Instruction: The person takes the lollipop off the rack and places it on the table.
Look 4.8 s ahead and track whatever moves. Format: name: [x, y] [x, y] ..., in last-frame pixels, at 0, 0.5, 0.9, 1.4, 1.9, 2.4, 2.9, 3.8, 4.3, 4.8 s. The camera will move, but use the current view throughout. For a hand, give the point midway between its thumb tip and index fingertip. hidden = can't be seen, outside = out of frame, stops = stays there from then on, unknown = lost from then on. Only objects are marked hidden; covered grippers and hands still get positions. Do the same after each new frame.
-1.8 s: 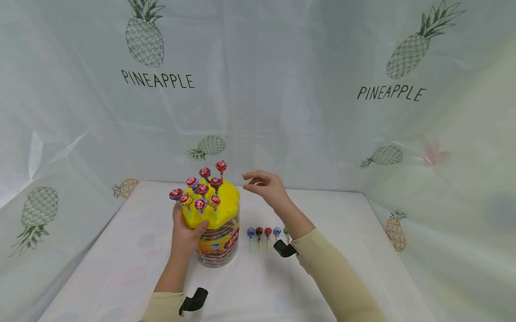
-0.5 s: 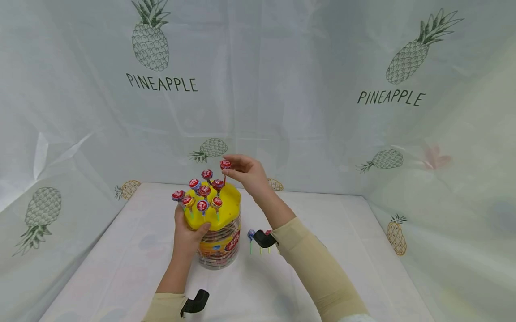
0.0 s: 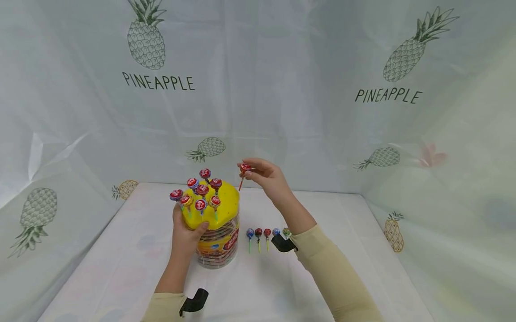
red lollipop with red stick: [244, 169] [271, 189] [285, 204] [296, 222] [299, 232] stops
right hand: [244, 167] [271, 184] [284, 203] [294, 225] [300, 235] [297, 237] [297, 237] [292, 217] [269, 205] [239, 202]

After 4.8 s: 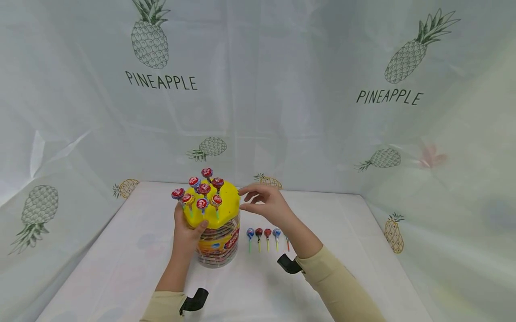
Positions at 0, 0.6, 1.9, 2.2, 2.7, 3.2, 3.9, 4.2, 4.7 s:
orange lollipop with green stick: [216, 200] [217, 202] [265, 209] [275, 217] [293, 227] [307, 230] stops
right hand: [240, 202] [216, 204] [266, 211] [277, 220] [294, 227] [309, 231] [311, 235] stops

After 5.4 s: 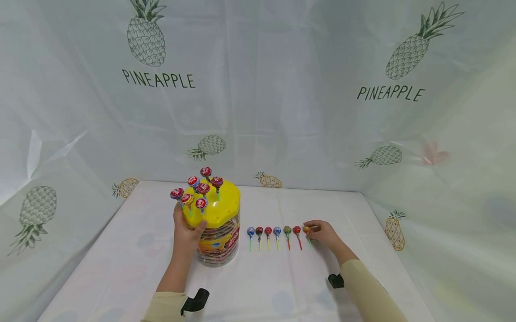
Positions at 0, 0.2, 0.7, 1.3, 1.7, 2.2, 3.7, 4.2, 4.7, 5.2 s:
dark red lollipop with green stick: [217, 182] [217, 182] [217, 182] [217, 182] [217, 182] [216, 183] [260, 224] [256, 239] [252, 249] [253, 253]
right hand: [308, 233] [311, 231] [298, 209] [252, 197] [226, 194] [215, 195] [259, 230] [257, 245] [252, 255] [251, 260]

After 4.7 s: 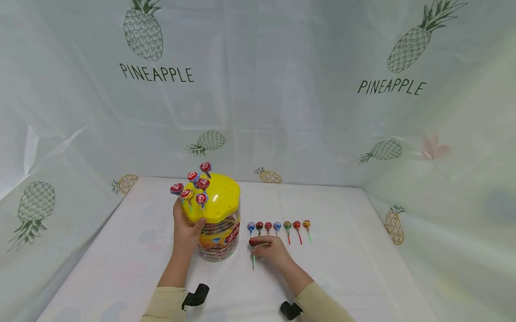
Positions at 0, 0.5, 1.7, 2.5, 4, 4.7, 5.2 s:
right hand: [252, 250] [251, 255] [247, 257] [250, 217] [251, 253] stops

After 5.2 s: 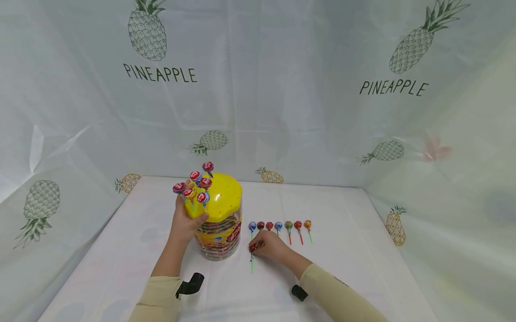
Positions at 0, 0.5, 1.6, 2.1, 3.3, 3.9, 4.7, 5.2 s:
purple lollipop with yellow stick: [208, 167] [208, 167] [209, 170] [214, 162] [258, 207] [267, 231] [262, 247] [261, 248]
right hand: [252, 254] [252, 217] [211, 171] [213, 163] [256, 209] [266, 234] [263, 252] [262, 252]

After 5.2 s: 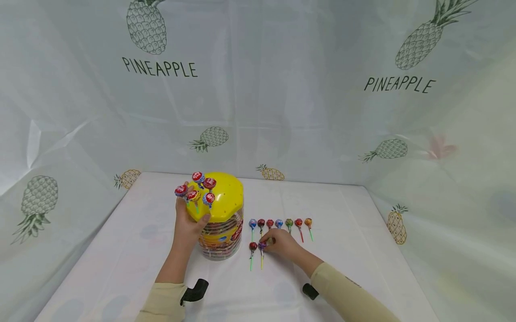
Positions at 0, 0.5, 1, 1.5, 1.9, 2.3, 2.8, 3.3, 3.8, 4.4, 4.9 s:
blue lollipop with red label: [209, 199] [209, 199] [209, 199] [209, 199] [209, 199] [209, 199] [219, 199] [233, 190] [257, 204] [271, 226] [275, 240]
right hand: [262, 250] [263, 250] [263, 250] [266, 231] [255, 204] [234, 201] [217, 202] [231, 193] [257, 205] [269, 228] [273, 243]

